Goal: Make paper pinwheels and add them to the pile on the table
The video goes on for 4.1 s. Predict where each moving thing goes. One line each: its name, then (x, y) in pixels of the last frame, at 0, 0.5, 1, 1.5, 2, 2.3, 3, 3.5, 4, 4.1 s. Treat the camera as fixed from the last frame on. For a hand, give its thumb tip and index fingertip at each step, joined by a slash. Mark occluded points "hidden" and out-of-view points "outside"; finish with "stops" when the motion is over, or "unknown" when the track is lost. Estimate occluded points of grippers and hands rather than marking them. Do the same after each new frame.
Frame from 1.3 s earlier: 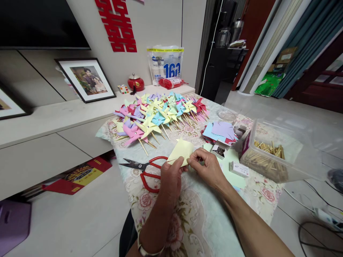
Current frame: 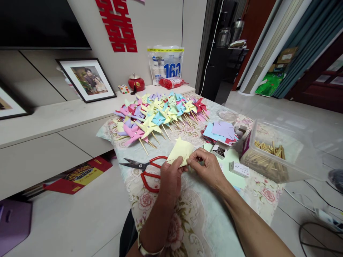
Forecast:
pale yellow pinwheel paper: (181, 151) (180, 151) (181, 151) (181, 152) (183, 154) (185, 162) (189, 161) (190, 161) (193, 158) (194, 156)
left hand: (185, 157)/(186, 155) (185, 156)/(185, 155) (186, 156)/(186, 155) (188, 157)/(187, 156) (186, 157)/(186, 158) (186, 164)/(186, 167) (191, 165)/(192, 165) (189, 163)/(191, 164) (193, 159)/(192, 158) (195, 160)/(195, 154)
right hand: (189, 159)/(191, 164) (189, 160)/(191, 165) (189, 159)/(191, 164) (190, 159)/(192, 165) (198, 151)/(197, 150) (195, 156)/(193, 138) (189, 164)/(190, 141) (191, 163)/(191, 140) (194, 159)/(196, 138) (195, 157)/(198, 136)

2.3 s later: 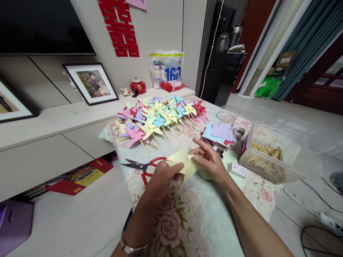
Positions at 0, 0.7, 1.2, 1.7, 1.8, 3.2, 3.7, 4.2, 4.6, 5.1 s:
pale yellow pinwheel paper: (184, 162) (188, 162) (189, 161) (192, 159) (193, 157) (183, 155) (181, 154) (182, 153) (184, 154) (185, 155)
left hand: (185, 164)/(185, 168) (189, 165)/(191, 166) (188, 163)/(190, 165) (191, 160)/(191, 158) (194, 161)/(194, 155) (183, 154)/(183, 151) (182, 154)/(182, 150) (185, 156)/(184, 153) (188, 157)/(187, 154) (190, 158)/(189, 153)
right hand: (193, 156)/(192, 139) (188, 164)/(189, 142) (189, 164)/(190, 141) (192, 160)/(195, 139) (193, 157)/(197, 137) (197, 155)/(194, 150) (193, 159)/(186, 159) (190, 162)/(189, 165) (191, 162)/(192, 165) (193, 160)/(194, 164)

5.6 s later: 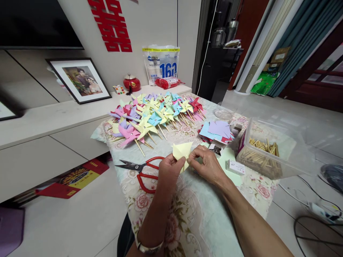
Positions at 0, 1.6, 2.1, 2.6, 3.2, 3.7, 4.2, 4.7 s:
pale yellow pinwheel paper: (182, 153) (185, 164) (188, 166) (190, 164) (194, 151) (190, 152) (181, 154) (178, 153)
left hand: (188, 157)/(187, 153) (187, 168)/(188, 165) (184, 171)/(186, 170) (189, 163)/(186, 158) (197, 156)/(194, 151) (193, 154)/(189, 151) (182, 154)/(183, 151) (179, 153)/(179, 151)
right hand: (190, 159)/(192, 163) (193, 158)/(187, 140) (189, 170)/(184, 143) (190, 167)/(186, 140) (195, 154)/(198, 132) (192, 154)/(193, 136) (191, 155)/(193, 136) (189, 159)/(184, 159)

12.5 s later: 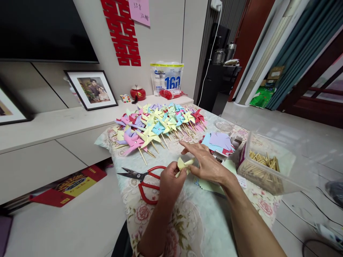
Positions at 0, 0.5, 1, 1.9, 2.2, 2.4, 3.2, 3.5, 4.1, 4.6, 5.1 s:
pale yellow pinwheel paper: (183, 166) (182, 166) (183, 166) (179, 162) (178, 164) (178, 165) (178, 166) (176, 166) stops
left hand: (187, 170)/(185, 170) (182, 170)/(180, 175) (185, 170)/(184, 171) (184, 163)/(180, 157) (181, 162)/(179, 158) (181, 163)/(179, 157) (182, 164)/(180, 158) (177, 163)/(177, 157) (179, 163)/(178, 158) stops
right hand: (193, 167)/(178, 142) (191, 167)/(177, 147) (192, 168)/(177, 147) (183, 163)/(180, 141) (182, 164)/(177, 148) (183, 164)/(177, 150) (183, 164)/(179, 147) (190, 166)/(183, 158) (187, 172)/(182, 171) (184, 173)/(183, 174) (182, 169)/(182, 170)

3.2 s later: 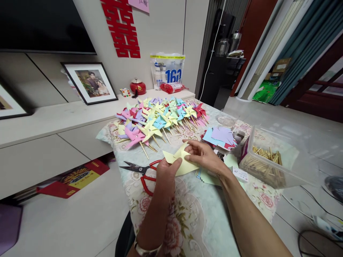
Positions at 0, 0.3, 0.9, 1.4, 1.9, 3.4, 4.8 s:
left hand: (184, 157)/(182, 152) (179, 156)/(180, 150) (181, 157)/(180, 152) (182, 158)/(180, 152) (183, 158)/(181, 153) (187, 161)/(184, 156) (186, 162)/(184, 159)
right hand: (185, 158)/(181, 141) (192, 159)/(186, 151) (189, 166)/(185, 164) (186, 166)/(186, 168) (185, 162)/(184, 164) (189, 161)/(188, 163) (191, 162)/(190, 164)

